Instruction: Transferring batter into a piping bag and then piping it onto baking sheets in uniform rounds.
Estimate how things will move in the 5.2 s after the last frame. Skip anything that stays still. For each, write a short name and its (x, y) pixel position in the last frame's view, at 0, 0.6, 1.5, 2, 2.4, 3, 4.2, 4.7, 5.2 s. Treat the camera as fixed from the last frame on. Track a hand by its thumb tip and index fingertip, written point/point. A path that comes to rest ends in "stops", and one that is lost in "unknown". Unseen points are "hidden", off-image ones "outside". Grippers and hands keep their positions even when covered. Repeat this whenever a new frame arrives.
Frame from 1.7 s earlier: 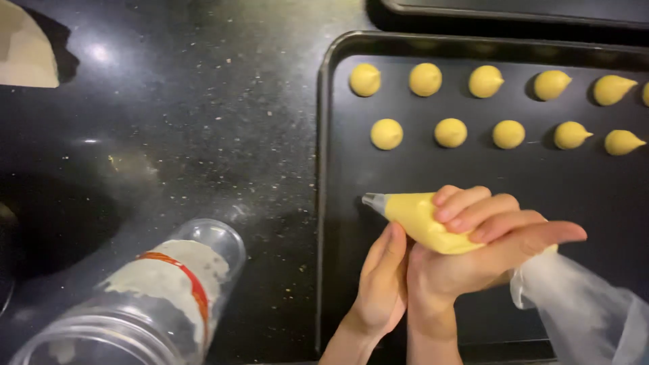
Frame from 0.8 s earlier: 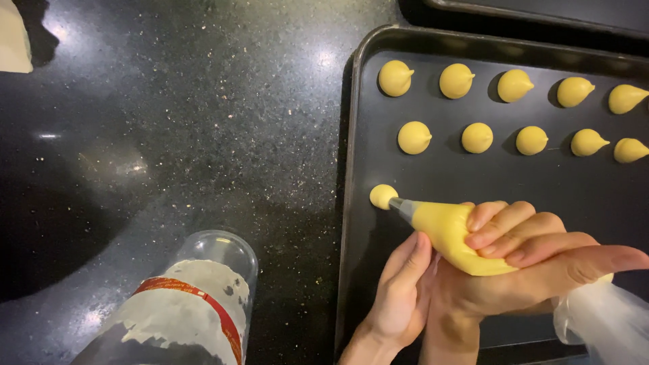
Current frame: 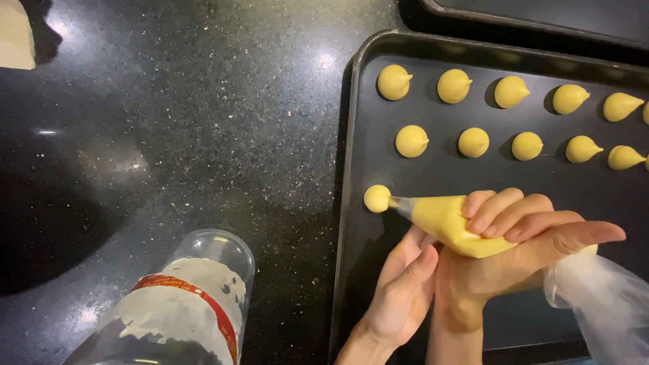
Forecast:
clear plastic piping bag with metal tip: (472, 228) (518, 234) (523, 229) (526, 226) (582, 255) (551, 231) (568, 223) (578, 232) (581, 234)
left hand: (431, 249)/(453, 207) (483, 239)/(512, 228) (490, 237)/(517, 222) (517, 248)/(517, 206) (561, 272)/(553, 216) (516, 232)/(543, 224) (556, 248)/(549, 211) (561, 241)/(575, 224) (551, 242)/(572, 233)
right hand: (615, 257)/(522, 235) outside/(588, 252) outside/(589, 248) outside/(591, 242) outside/(647, 268) outside/(613, 250) outside/(642, 234) outside outside/(643, 256)

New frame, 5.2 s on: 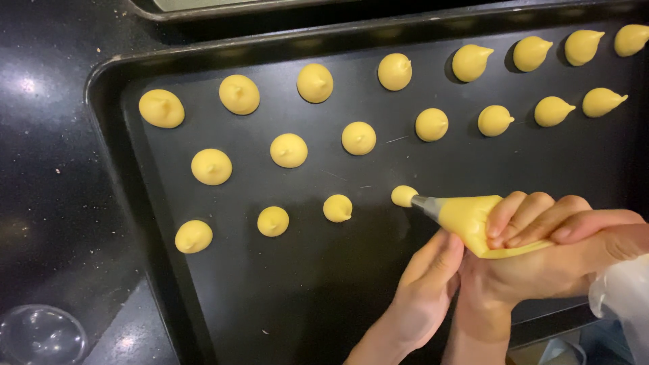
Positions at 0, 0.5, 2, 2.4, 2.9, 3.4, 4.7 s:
clear plastic piping bag with metal tip: (485, 225) (481, 223) (504, 219) (515, 227) (517, 227) (530, 216) hidden
left hand: (450, 238)/(482, 223) (450, 238)/(479, 223) (502, 255)/(513, 220) (520, 269)/(527, 226) (517, 270)/(520, 223) (514, 272)/(519, 231) unknown
right hand: outside/(553, 244) outside/(552, 231) outside/(589, 224) outside/(605, 232) outside/(612, 226) outside/(631, 205) unknown

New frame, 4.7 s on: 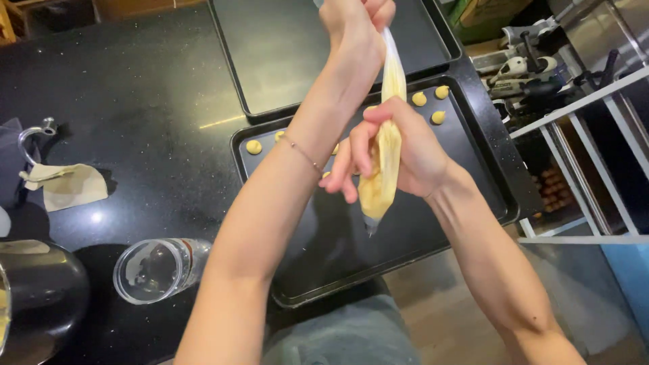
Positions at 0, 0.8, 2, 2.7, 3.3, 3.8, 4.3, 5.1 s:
clear plastic piping bag with metal tip: (386, 147) (475, 116) (452, 165) (455, 166) (456, 164) (459, 159) (482, 160) (480, 157)
left hand: outside/(351, 2) (489, 112)/(498, 118) (436, 184)/(433, 176) (440, 186)/(433, 177) (441, 186)/(431, 176) (436, 189)/(433, 178) (447, 190)/(444, 179) (461, 181)/(449, 174)
right hand: (374, 112)/(379, 174) (460, 120)/(459, 97) (465, 151)/(449, 171) (471, 152)/(452, 173) (469, 149)/(453, 171) (470, 142)/(457, 165) (507, 139)/(482, 161) (493, 142)/(473, 163)

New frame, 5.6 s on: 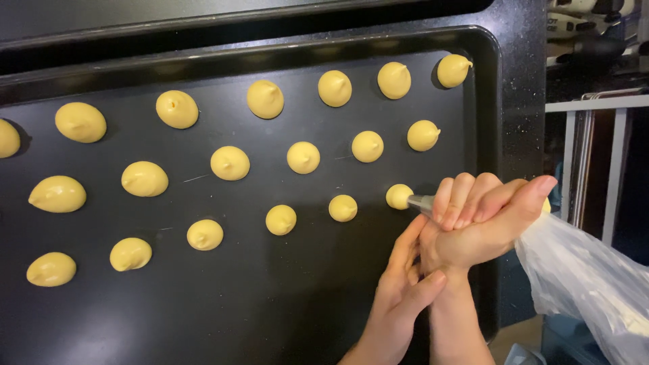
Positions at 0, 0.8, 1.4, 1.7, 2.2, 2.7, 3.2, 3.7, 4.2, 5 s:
clear plastic piping bag with metal tip: (507, 213) (499, 206) (557, 210) (566, 216) outside hidden hidden hidden hidden outside
left hand: (438, 278)/(424, 220) (428, 271)/(424, 225) (433, 279)/(445, 254) (426, 284)/(442, 262) outside unknown
right hand: (562, 189)/(488, 223) (553, 176)/(482, 217) (611, 191)/(531, 211) (644, 225)/(538, 233) outside unknown

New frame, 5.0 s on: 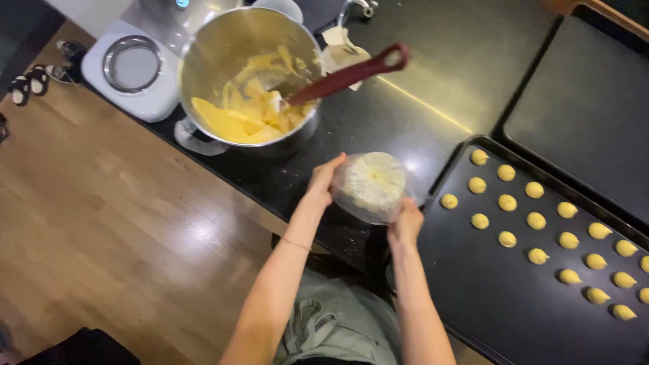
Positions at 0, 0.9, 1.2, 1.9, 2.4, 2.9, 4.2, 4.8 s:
clear plastic piping bag with metal tip: (373, 182) (380, 134) (380, 134) (380, 134) (380, 134) (380, 134) (257, 130) (276, 105)
clear plastic jar with torn label: (369, 191) (369, 191) (369, 191) (369, 191) (369, 191) (369, 191) (263, 151) (271, 130)
steel mixing bowl: (251, 79) (252, 90) (254, 89) (252, 82) (260, 76) (262, 64) (229, 70) (229, 70)
spatula with maroon handle: (335, 81) (324, 77) (347, 123) (316, 164) (315, 170) (357, 109) (448, 7) (514, 122)
left hand: (340, 157)/(346, 161) (197, 71)/(224, 46) (204, 76)/(234, 54) (201, 64)/(235, 41) (206, 63)/(230, 34) (201, 83)/(220, 56) (267, 195)/(247, 126) (275, 175)/(272, 87)
right hand: (409, 199)/(401, 203) (334, 92)/(366, 87) (355, 129)/(383, 128) (325, 168)/(345, 176) (335, 194)/(340, 203) (389, 141)/(387, 158) (517, 78)/(490, 125) (585, 259)/(596, 264)

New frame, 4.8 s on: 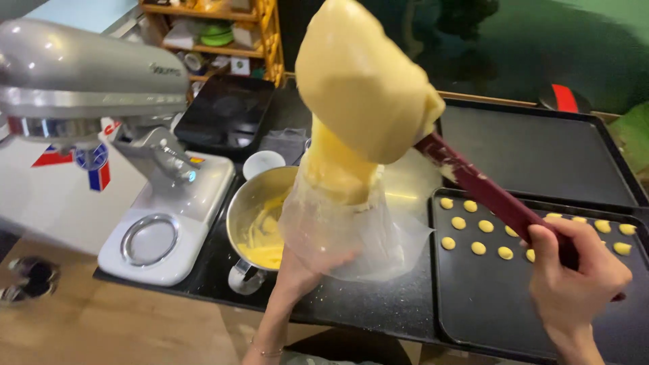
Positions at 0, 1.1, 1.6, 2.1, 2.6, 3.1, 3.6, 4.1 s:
clear plastic piping bag with metal tip: (343, 213) (381, 214) (375, 201) (385, 242) (392, 241) stops
clear plastic jar with torn label: (335, 231) (372, 228) (374, 222) (379, 249) (385, 247) stops
steel mixing bowl: (269, 218) (269, 218) (269, 218) (269, 218) (269, 218) (291, 207) (285, 195) (262, 190)
spatula with maroon handle: (467, 177) hidden hidden (395, 170) (330, 186) (345, 223) (348, 238) (347, 196)
left hand: (358, 255)/(331, 204) (405, 244)/(366, 207) (393, 239)/(361, 209) (390, 255)/(368, 222) (259, 269)/(214, 273) (274, 264)/(246, 260) (278, 251)/(254, 252) (332, 269)/(327, 257)

